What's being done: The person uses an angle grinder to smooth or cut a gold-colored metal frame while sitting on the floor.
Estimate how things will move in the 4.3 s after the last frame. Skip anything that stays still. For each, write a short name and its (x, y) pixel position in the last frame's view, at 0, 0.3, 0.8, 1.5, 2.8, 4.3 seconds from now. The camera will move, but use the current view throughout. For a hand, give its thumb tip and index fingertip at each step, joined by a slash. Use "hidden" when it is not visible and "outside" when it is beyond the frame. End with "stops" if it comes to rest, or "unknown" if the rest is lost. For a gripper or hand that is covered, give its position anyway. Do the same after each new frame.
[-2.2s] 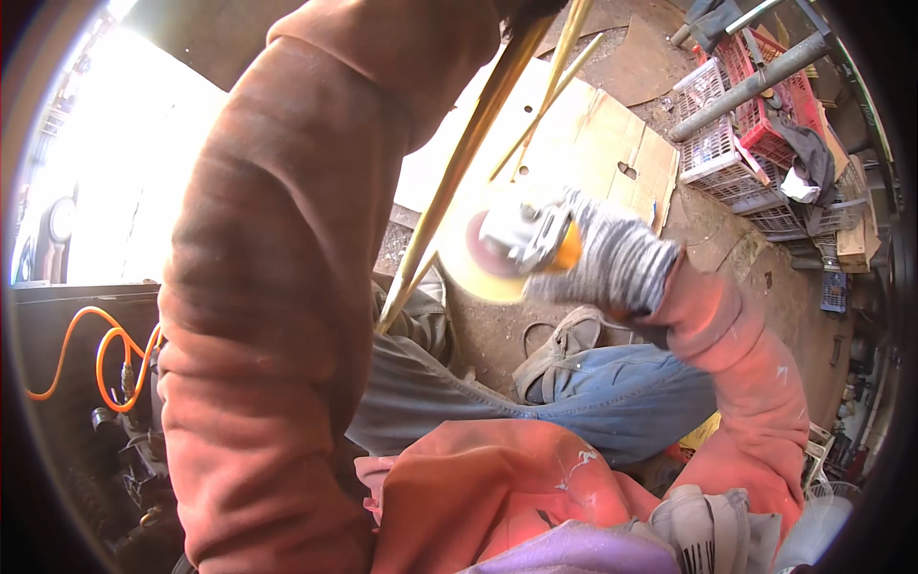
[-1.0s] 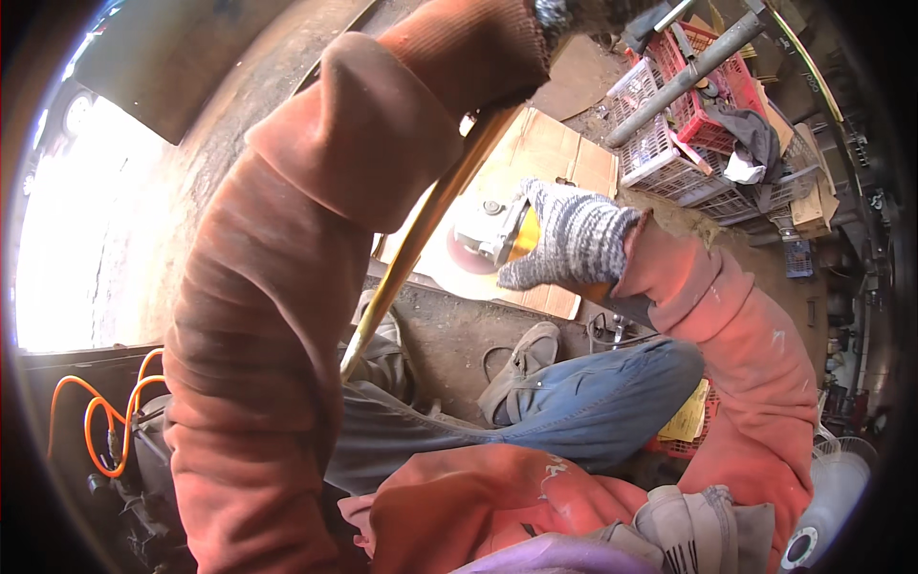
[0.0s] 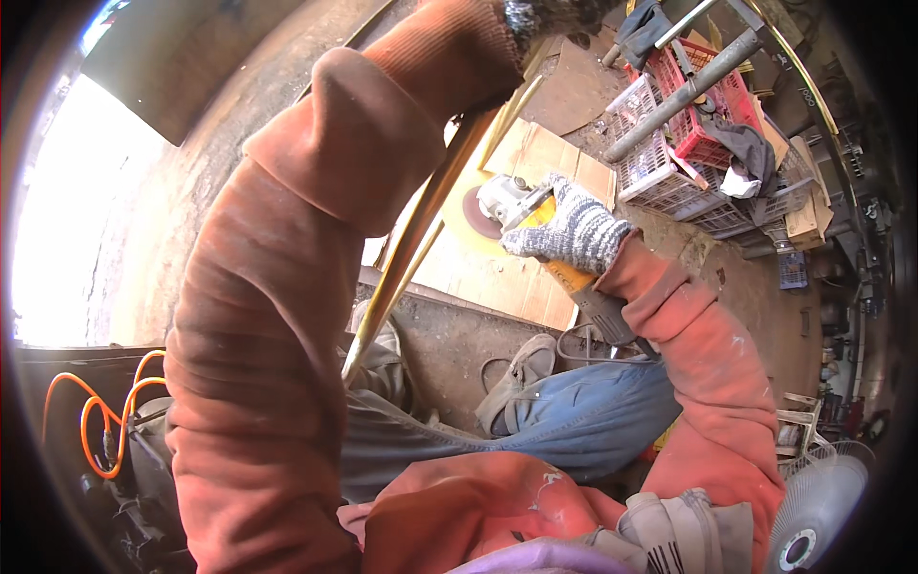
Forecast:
yellow angle grinder: (539, 220) (531, 238) (512, 243) (491, 250) (574, 298) (551, 298)
gold metal tube frame: (462, 158) (467, 149) (462, 142) (416, 173) (456, 195) (306, 205)
left hand: outside outside outside outside (480, 25)/(440, 58) (89, 128)/(138, 129)
right hand: (510, 241)/(524, 209) (503, 249)/(512, 219) (486, 252)/(498, 227) (462, 243)/(472, 221) (607, 265)/(584, 242) (575, 263)/(558, 252)

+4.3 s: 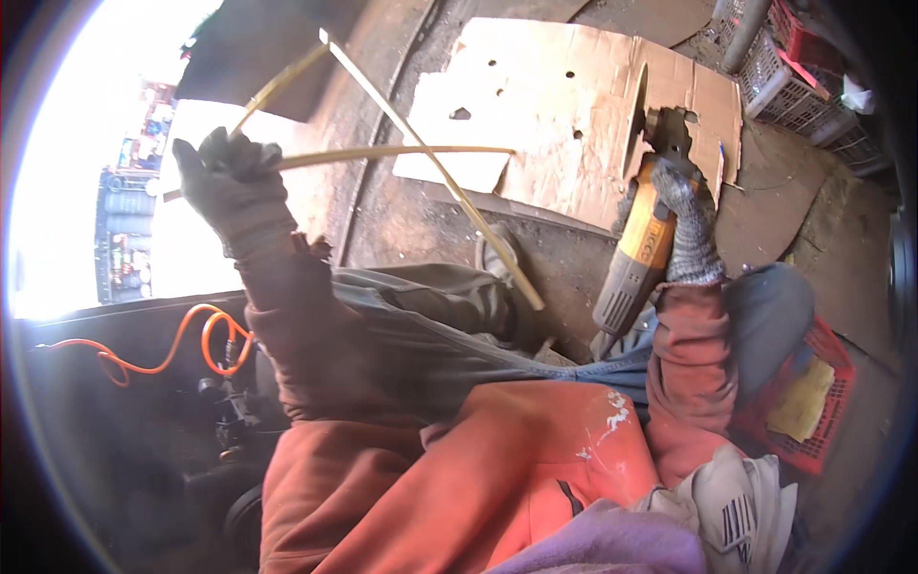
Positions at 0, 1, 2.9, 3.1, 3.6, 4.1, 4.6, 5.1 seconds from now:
yellow angle grinder: (648, 215) hidden (588, 191) (557, 218) (517, 208) (481, 194) (472, 204) (434, 204)
gold metal tube frame: (380, 143) (322, 125) (372, 138) (368, 148) (372, 162) (374, 157) (367, 144) (369, 107)
left hand: (193, 140)/(230, 128) (295, 235)/(331, 211) (211, 104)/(236, 88) (225, 130)/(237, 122) (199, 151)/(217, 142) (210, 138)/(221, 138) (214, 125)/(230, 122) (248, 116)/(235, 112)

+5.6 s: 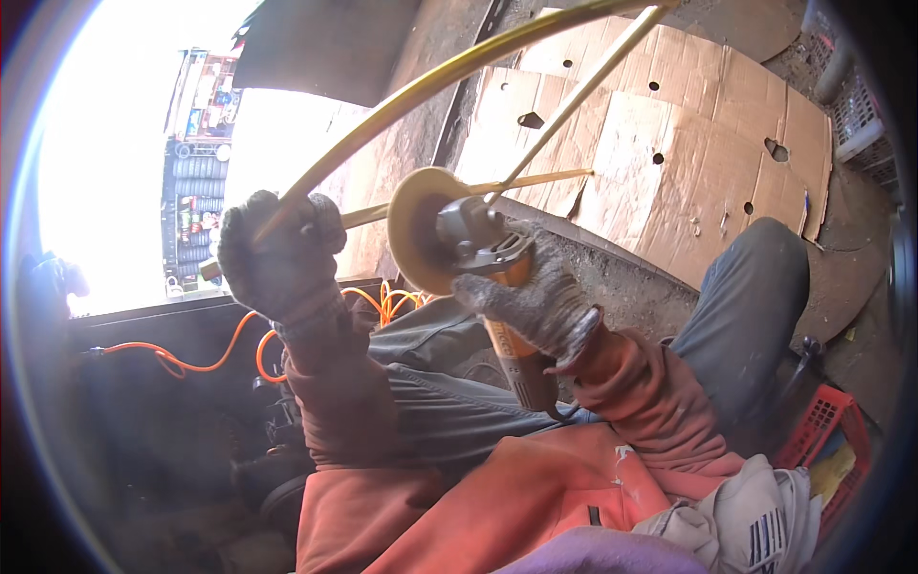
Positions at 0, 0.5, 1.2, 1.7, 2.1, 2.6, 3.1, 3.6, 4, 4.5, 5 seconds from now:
yellow angle grinder: (498, 273) (506, 273) (523, 250) (525, 247) (545, 240) (557, 238) (567, 234) (573, 236) (557, 224) (528, 253) (558, 234)
gold metal tube frame: (459, 136) (463, 143) (463, 140) (432, 176) (424, 185) (430, 176) (467, 146) (441, 186) (432, 170) (433, 139) (418, 151)
left hand: (218, 225)/(268, 229) (223, 229)/(258, 219) (238, 206)/(253, 219) (244, 176)/(254, 183) (268, 183)/(267, 172) (246, 163)/(252, 174) (263, 151)/(260, 150) (257, 130)/(261, 126) (264, 112)/(266, 98) (277, 90)/(274, 72) (274, 76)/(284, 52)
right hand: (467, 286)/(472, 246) (478, 282)/(486, 248) (490, 259)/(496, 235) (499, 257)/(520, 219) (526, 220)/(542, 209) (537, 218)/(551, 212) (547, 206)/(564, 202) (549, 206)/(568, 201) (536, 196)/(550, 189) (504, 267)/(522, 227) (525, 256)/(560, 201)

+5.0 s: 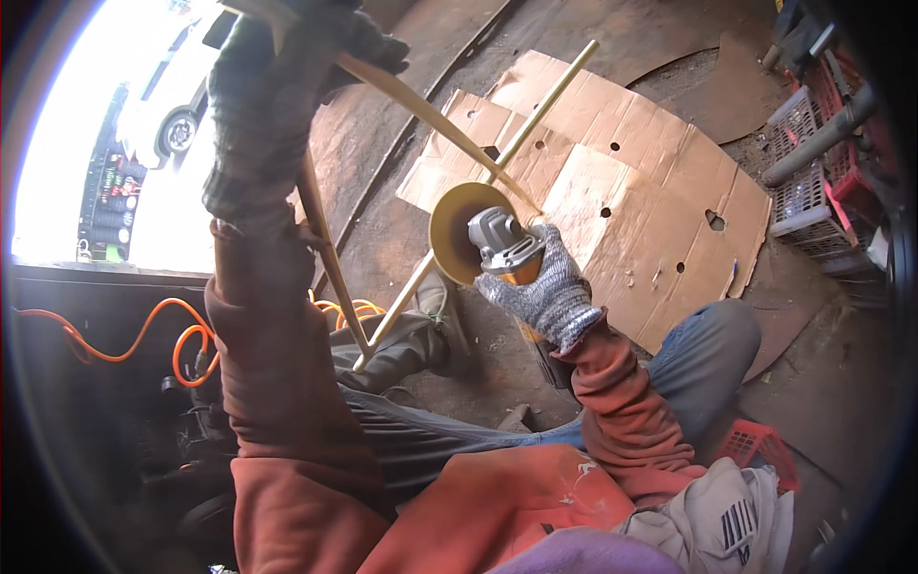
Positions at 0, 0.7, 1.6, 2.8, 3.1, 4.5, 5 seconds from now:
yellow angle grinder: (518, 268) (523, 274) (496, 289) (514, 289) (526, 291) (532, 297) (539, 309)
gold metal tube frame: (445, 158) (436, 145) (481, 133) (484, 144) (475, 136) (522, 171) (557, 191)
left hand: (330, 17)/outside (332, 11)/outside (347, 15)/(342, 11) (355, 37)/(340, 38) (363, 35)/(360, 42) (367, 67)/(385, 21) (415, 110)/(410, 59)
right hand: (483, 285)/(522, 237) (502, 252)/(524, 231) (482, 264)/(479, 243) (509, 254)/(504, 229) (514, 268)/(506, 234) (533, 254)/(533, 242) (543, 272)/(538, 263)

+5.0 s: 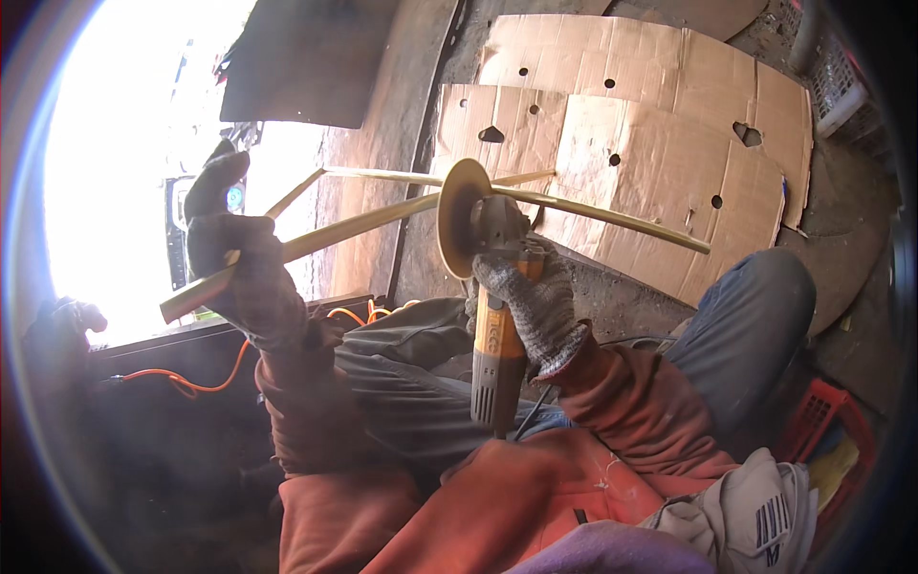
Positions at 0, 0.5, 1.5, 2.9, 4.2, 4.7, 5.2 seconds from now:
yellow angle grinder: (498, 298) (649, 260) (543, 219) (507, 240) (500, 238) (492, 268) (496, 269)
gold metal tube frame: (423, 202) (384, 181) (324, 214) (388, 176) (389, 176) (371, 177) (370, 173)
left hand: (252, 231)/(247, 191) (227, 164)/(223, 144) (224, 103)/(223, 84) (245, 156)/(247, 153) (251, 145)/(243, 149) (229, 157)/(240, 140) (228, 158)/(237, 136)
right hand: (490, 262)/(493, 252) (638, 219)/(641, 176) (527, 259)/(548, 173) (482, 264)/(508, 213) (473, 240)/(492, 211) (466, 292)/(487, 244) (476, 293)/(498, 239)

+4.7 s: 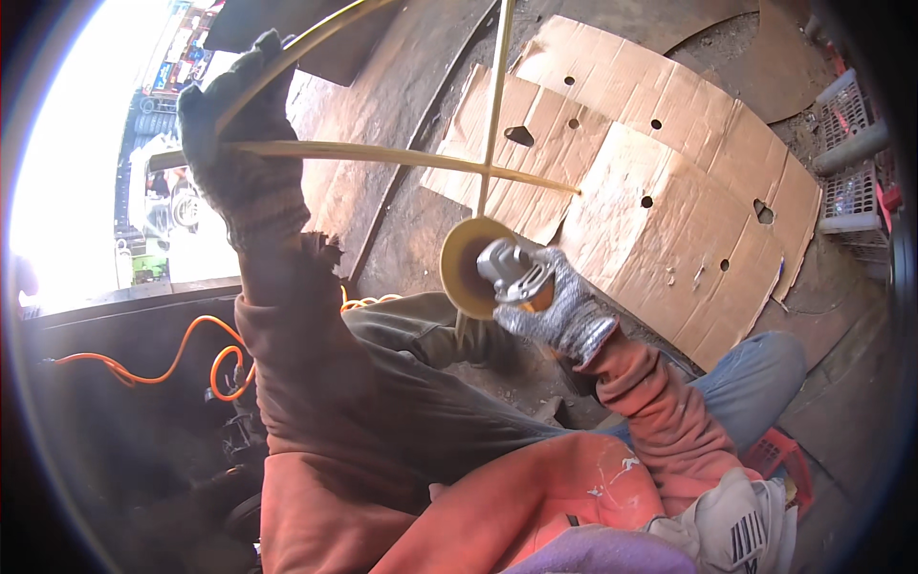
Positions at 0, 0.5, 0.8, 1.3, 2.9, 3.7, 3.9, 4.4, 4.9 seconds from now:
yellow angle grinder: (528, 291) (530, 293) (611, 265) (709, 288) (655, 296) (619, 295) (577, 306) (614, 298) (652, 214)
gold metal tube frame: (438, 161) (436, 154) (461, 148) (434, 84) (556, 161) (512, 157) (519, 138) (540, 98) (554, 59)
left hand: (241, 75)/(260, 56) (235, 78)/(256, 49) (237, 59)/(262, 24) (489, 153)/(478, 163) (285, 75)/(266, 68) (144, 54)/(149, 51) (192, 5)/(197, 1) outside outside
right hand: (499, 315)/(521, 262) (507, 316)/(533, 259) (579, 274)/(606, 226) (741, 259)/(732, 243) (655, 257)/(668, 244) (605, 257)/(618, 237) (559, 322)/(576, 272) (605, 313)/(625, 256) (650, 232)/(647, 187)

